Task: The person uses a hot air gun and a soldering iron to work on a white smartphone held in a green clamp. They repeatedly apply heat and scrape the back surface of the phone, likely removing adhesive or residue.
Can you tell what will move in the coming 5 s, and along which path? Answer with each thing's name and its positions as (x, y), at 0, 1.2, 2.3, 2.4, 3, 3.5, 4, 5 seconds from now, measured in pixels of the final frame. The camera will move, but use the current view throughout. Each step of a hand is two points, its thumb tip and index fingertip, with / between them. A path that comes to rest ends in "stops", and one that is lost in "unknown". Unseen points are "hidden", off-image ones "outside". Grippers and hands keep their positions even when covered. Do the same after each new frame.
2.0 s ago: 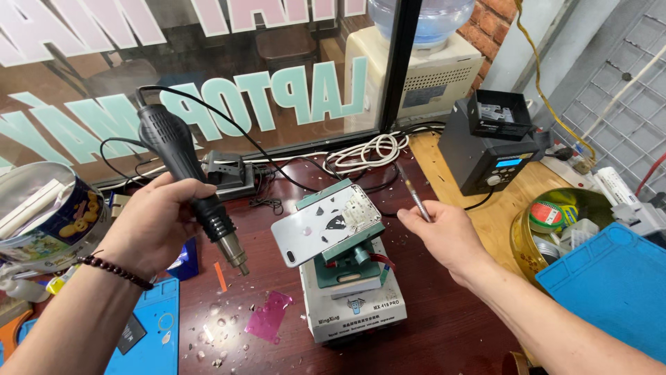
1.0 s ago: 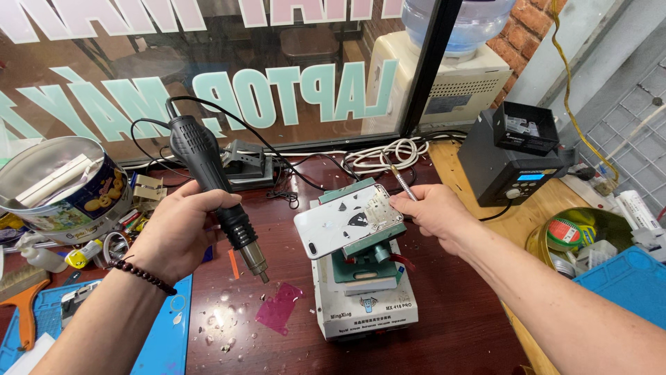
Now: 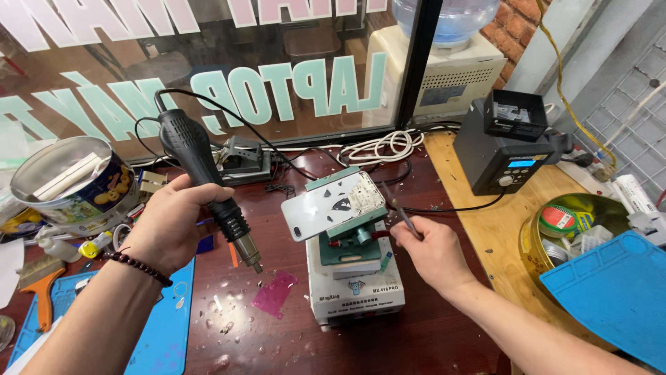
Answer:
black hot air gun: (205, 177) (249, 178) (240, 182) (236, 179) (252, 113) (273, 119) (281, 120) (239, 105)
thin metal scraper tool: (405, 218) (420, 206) (400, 238) (397, 239) (375, 233) (369, 241) (365, 237) (362, 234)
white smartphone with cracked back: (333, 205) (353, 200) (343, 202) stops
left hand: (227, 192)/(220, 187) (264, 196)/(264, 184) (255, 199)/(256, 186) (255, 197)/(254, 184) (278, 137)/(274, 129) (301, 151)/(298, 133) (307, 153)/(304, 134) (267, 140)/(264, 127)
right hand: (395, 229)/(396, 235) (412, 220)/(424, 231) (400, 250)/(414, 258) (400, 253)/(413, 259) (389, 246)/(389, 237) (379, 251)/(381, 243) (380, 248)/(377, 236) (365, 244)/(367, 240)

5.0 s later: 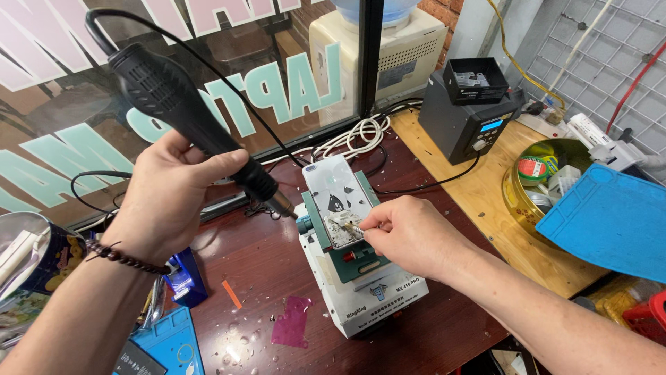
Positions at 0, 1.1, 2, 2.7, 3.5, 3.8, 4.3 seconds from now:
black hot air gun: (196, 125) (249, 126) (210, 134) (243, 121) (249, 125) (247, 125) (221, 120)
left hand: (238, 156)/(230, 143) (287, 160)/(280, 144) (250, 163)/(242, 151) (279, 155)/(273, 137) (287, 159)/(281, 140) (286, 158)/(278, 141) (258, 153)/(251, 136)

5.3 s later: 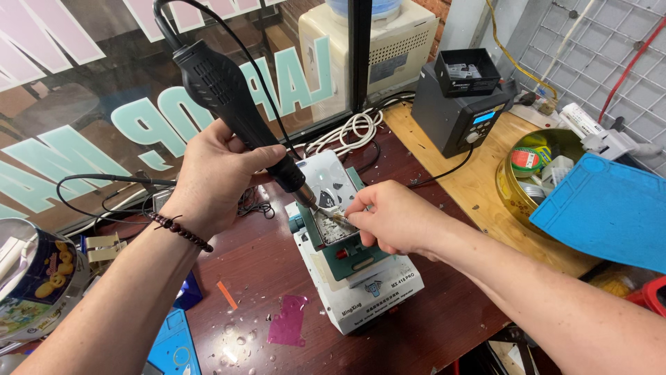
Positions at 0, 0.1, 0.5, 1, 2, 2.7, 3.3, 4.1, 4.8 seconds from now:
black hot air gun: (241, 117) (240, 116) (197, 127) (233, 113) (237, 114) (241, 113) stops
left hand: (278, 149)/(272, 133) (275, 150)/(269, 134) (231, 157)/(229, 141) (270, 143)/(265, 129) (272, 145)/(267, 130) (277, 146)/(273, 130) (277, 142)/(273, 126) (276, 144)/(271, 129) (279, 144)/(275, 125)
right hand: (353, 219)/(349, 224) (351, 217)/(350, 221) (352, 226)/(354, 225) (358, 216)/(353, 212) (351, 218)/(361, 216) (354, 215)/(361, 212) (354, 219)/(360, 219) (349, 219)/(356, 217) (353, 212)/(356, 205)

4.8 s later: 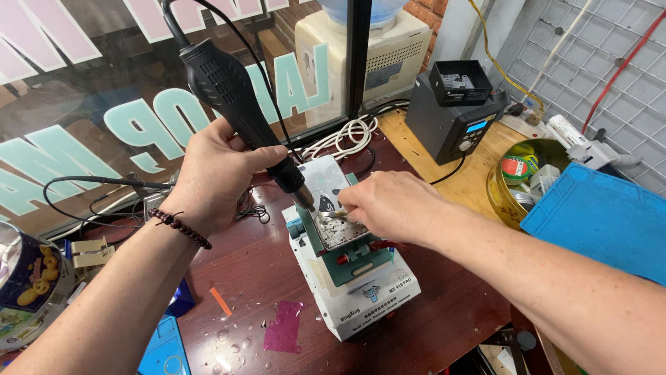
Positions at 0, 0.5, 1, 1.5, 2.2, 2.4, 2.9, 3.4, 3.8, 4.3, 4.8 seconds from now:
black hot air gun: (245, 118) (242, 117) (239, 117) (241, 114) (244, 112) (243, 113) (247, 115) (248, 111) (241, 112) (221, 123) (193, 129)
thin metal scraper tool: (342, 215) (336, 222) (340, 220) (340, 218) (349, 227) (349, 227) (350, 227) (350, 226) (349, 224) (350, 223) (353, 242)
left hand: (279, 150)/(275, 132) (280, 152)/(276, 132) (275, 150)/(273, 133) (277, 145)/(272, 129) (277, 143)/(273, 123) (277, 144)/(271, 125) (281, 146)/(278, 128) (283, 142)/(277, 123) (277, 146)/(273, 125) (259, 157)/(255, 138) (234, 162)/(226, 145)
right hand: (350, 219)/(353, 212) (342, 229)/(352, 232) (347, 227)/(359, 228) (348, 224)/(361, 227) (361, 237)/(367, 238) (363, 233)/(367, 236) (361, 234)/(366, 235) (359, 235)/(362, 238) (357, 232)/(361, 236) (361, 230)/(363, 232) (361, 246)/(369, 247)

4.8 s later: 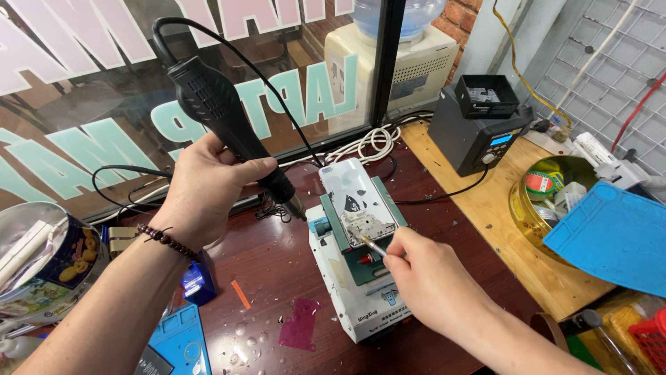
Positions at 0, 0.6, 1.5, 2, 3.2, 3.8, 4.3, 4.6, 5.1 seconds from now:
black hot air gun: (234, 131) (253, 131) (256, 140) (282, 121) (217, 160) (222, 156) (226, 157) (229, 156) (263, 151)
thin metal scraper tool: (376, 248) (371, 233) (374, 231) (371, 234) (341, 158) (344, 166) (341, 171) (343, 172) (397, 242)
white smartphone with cracked back: (357, 201) (357, 201) (357, 201) (357, 201) (360, 202) (361, 213) (364, 217) (365, 218) (367, 223)
left hand: (269, 163)/(262, 148) (287, 160)/(280, 143) (282, 174)/(278, 155) (312, 155)/(307, 136) (252, 186)/(245, 165) (256, 182)/(248, 165) (259, 184)/(250, 167) (261, 181)/(253, 166) (295, 171)/(286, 161)
right hand: (383, 252)/(392, 254) (379, 238)/(385, 240) (384, 234)/(391, 236) (380, 241)/(387, 247) (344, 167)/(347, 168) (346, 175)/(343, 175) (350, 182)/(345, 180) (351, 182)/(347, 180) (413, 255)/(409, 242)

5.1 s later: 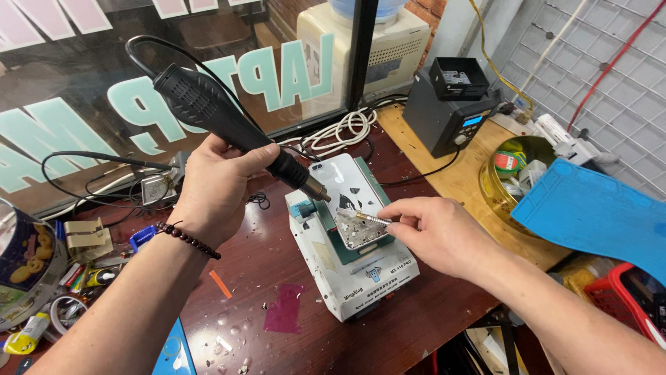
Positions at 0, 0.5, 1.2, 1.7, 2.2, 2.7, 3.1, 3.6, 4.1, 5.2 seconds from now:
black hot air gun: (237, 129) (229, 133) (235, 124) (253, 111) (258, 111) (254, 113) (234, 124) (249, 119) (253, 118) (214, 112)
thin metal scraper tool: (375, 219) (364, 222) (350, 226) (351, 223) (352, 218) (357, 211) (355, 219) (353, 214) (349, 205) (344, 221)
left hand: (272, 149)/(262, 140) (269, 150)/(257, 136) (275, 151)/(262, 133) (288, 145)/(279, 126) (293, 146)/(286, 128) (289, 148)/(282, 128) (269, 158)/(261, 139) (285, 153)/(276, 131) (289, 151)/(280, 133) (258, 144)/(244, 130)
right hand: (390, 230)/(386, 219) (381, 227)/(376, 219) (362, 230)/(361, 229) (366, 232)/(362, 228) (368, 225)/(366, 227) (368, 219)/(365, 217) (368, 224)/(367, 222) (370, 215)/(368, 214) (368, 203)/(358, 199) (358, 231)/(359, 230)

